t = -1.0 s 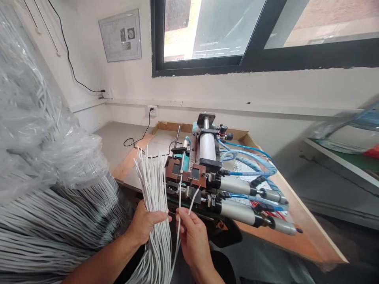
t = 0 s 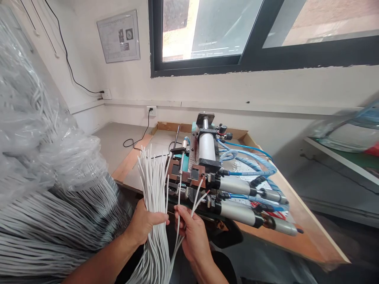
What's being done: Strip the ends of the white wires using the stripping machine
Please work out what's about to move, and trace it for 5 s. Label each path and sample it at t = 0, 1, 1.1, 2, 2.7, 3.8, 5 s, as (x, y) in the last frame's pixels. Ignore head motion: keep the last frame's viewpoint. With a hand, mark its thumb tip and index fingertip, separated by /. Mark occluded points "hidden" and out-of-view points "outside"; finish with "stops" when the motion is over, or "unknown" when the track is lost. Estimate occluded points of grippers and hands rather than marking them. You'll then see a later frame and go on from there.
bunch of stripped white wires: (191, 215) (187, 210) (184, 212) (186, 220) (184, 219) (187, 214) (193, 228)
left hand: (168, 217)/(168, 207) (169, 215)/(170, 203) (170, 218)/(172, 207) (170, 223)/(172, 214) (169, 216)/(168, 207) (169, 215)/(170, 201) (169, 221)/(169, 213)
right hand: (179, 204)/(175, 208) (175, 200)/(172, 204) (172, 202)/(169, 206) (173, 212)/(169, 215) (172, 210)/(170, 213) (175, 205)/(170, 207) (176, 219)/(174, 225)

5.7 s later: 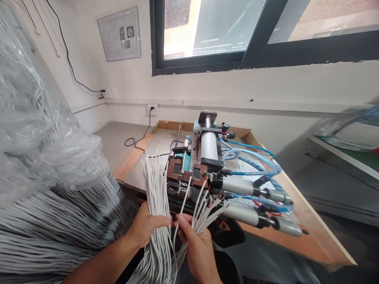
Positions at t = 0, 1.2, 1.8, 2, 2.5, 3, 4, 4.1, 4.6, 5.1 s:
bunch of stripped white wires: (197, 228) (191, 209) (195, 215) (188, 216) (195, 212) (195, 214) (194, 219) (194, 218) (191, 219) (193, 214)
left hand: (172, 222)/(171, 215) (170, 216)/(171, 205) (170, 216)/(170, 206) (171, 217)/(172, 209) (170, 213)/(170, 207) (170, 215)/(171, 208) (172, 217)/(173, 211) (171, 216)/(171, 209) (173, 219)/(175, 212) (172, 217)/(172, 210)
right hand: (180, 215)/(177, 218) (178, 199)/(174, 202) (180, 204)/(179, 209) (174, 208)/(171, 210) (180, 201)/(179, 205) (180, 203)/(180, 209) (179, 208)/(178, 212) (179, 208)/(178, 212) (176, 208)/(174, 214) (177, 205)/(175, 210)

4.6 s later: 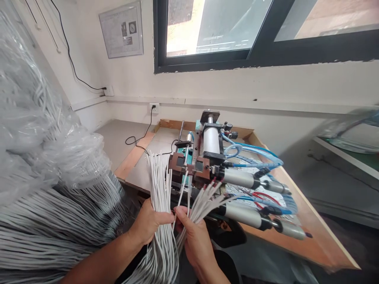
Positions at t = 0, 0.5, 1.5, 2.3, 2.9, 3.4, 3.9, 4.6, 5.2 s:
bunch of stripped white wires: (194, 219) (196, 214) (191, 216) (198, 214) (198, 211) (195, 215) (195, 209) (197, 213) (188, 222)
left hand: (176, 219)/(177, 211) (174, 216)/(174, 209) (179, 217)/(180, 204) (172, 211)/(171, 203) (172, 209)/(170, 203) (176, 212)/(173, 203) (174, 211)/(173, 201) (176, 214)/(175, 204) (173, 209)/(170, 198)
right hand: (178, 208)/(177, 214) (180, 205)/(177, 209) (176, 209)/(174, 210) (182, 204)/(180, 208) (184, 201)/(183, 203) (182, 205)/(180, 208) (182, 199)/(181, 205) (184, 202)/(183, 207) (174, 219)/(170, 219)

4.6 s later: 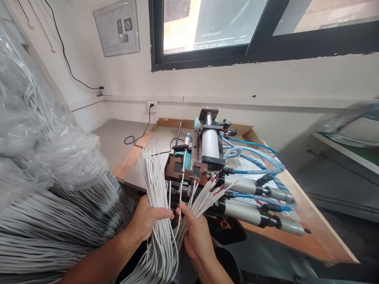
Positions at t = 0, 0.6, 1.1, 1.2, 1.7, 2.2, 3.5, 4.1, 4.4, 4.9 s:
large bundle of white wires: (160, 211) (159, 209) (159, 204) (159, 204) (159, 203) (161, 213) (158, 218) (159, 220) (150, 218) (154, 216)
bunch of stripped white wires: (195, 212) (186, 222) (200, 223) (200, 222) (197, 212) (193, 214) hidden hidden hidden hidden
left hand: (174, 214)/(173, 204) (171, 210)/(168, 198) (170, 202)/(167, 196) (169, 202)/(166, 195) (172, 200)/(169, 194) (174, 224)/(172, 212) (169, 206)/(166, 201) (169, 225)/(169, 213) (161, 220)/(159, 217) (164, 219)/(162, 215)
right hand: (181, 201)/(181, 207) (172, 220)/(169, 219) (184, 211)/(182, 214) (184, 211)/(182, 216) (183, 203)/(182, 211) (179, 205)/(178, 207) (169, 236)/(154, 236) (174, 205)/(167, 208) (176, 221)/(170, 221) (180, 223)/(175, 231)

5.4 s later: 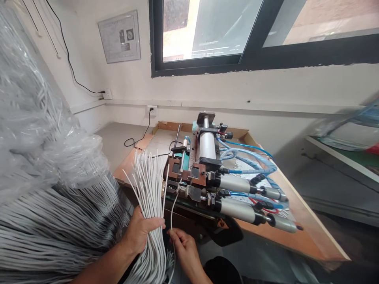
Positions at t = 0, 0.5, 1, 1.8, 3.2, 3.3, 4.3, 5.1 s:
large bundle of white wires: (153, 215) (151, 216) (150, 210) (148, 207) (144, 214) (138, 208) (154, 213) (155, 213)
single white wire: (172, 227) (173, 244) (168, 240) (179, 210) (174, 252) (188, 238) hidden hidden
left hand: (163, 221)/(160, 214) (163, 214)/(163, 207) (161, 212)/(160, 210) (160, 206)/(158, 207) (149, 206)/(148, 204) (147, 199)/(145, 201) (166, 217)/(163, 210) (168, 219)/(165, 209)
right hand: (171, 230)/(169, 241) (175, 253)/(167, 253) (169, 250)/(164, 251) (180, 204)/(174, 208) (175, 255)/(177, 274) (187, 234)/(181, 242) (173, 225)/(174, 229) (181, 196)/(175, 199)

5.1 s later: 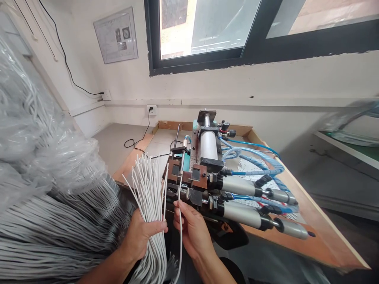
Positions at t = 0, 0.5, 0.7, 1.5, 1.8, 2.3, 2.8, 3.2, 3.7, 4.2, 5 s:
large bundle of white wires: (153, 219) (153, 222) (154, 221) (151, 224) (151, 225) (154, 229) (154, 226) (155, 229) (154, 226) (154, 225) (152, 219)
small bunch of stripped white wires: (181, 217) (185, 218) (190, 223) (191, 231) (195, 239) (186, 227) (195, 225) (183, 224) (194, 232) (192, 230) (195, 224)
left hand: (167, 224)/(164, 215) (169, 229)/(167, 220) (166, 223)/(165, 218) (164, 229)/(162, 222) (164, 229)/(161, 222) (169, 238)/(169, 226) (166, 229)/(165, 221) (169, 236)/(170, 222) (166, 231)/(165, 227) (165, 228)/(164, 222) (164, 223)/(160, 217)
right hand: (179, 200)/(174, 203) (175, 207)/(171, 211) (178, 212)/(175, 217) (175, 223)/(172, 227) (177, 231)/(173, 235) (171, 219)/(168, 225) (179, 216)/(178, 222) (169, 214)/(166, 218) (177, 224)/(175, 227) (176, 223)/(174, 225) (179, 216)/(178, 224)

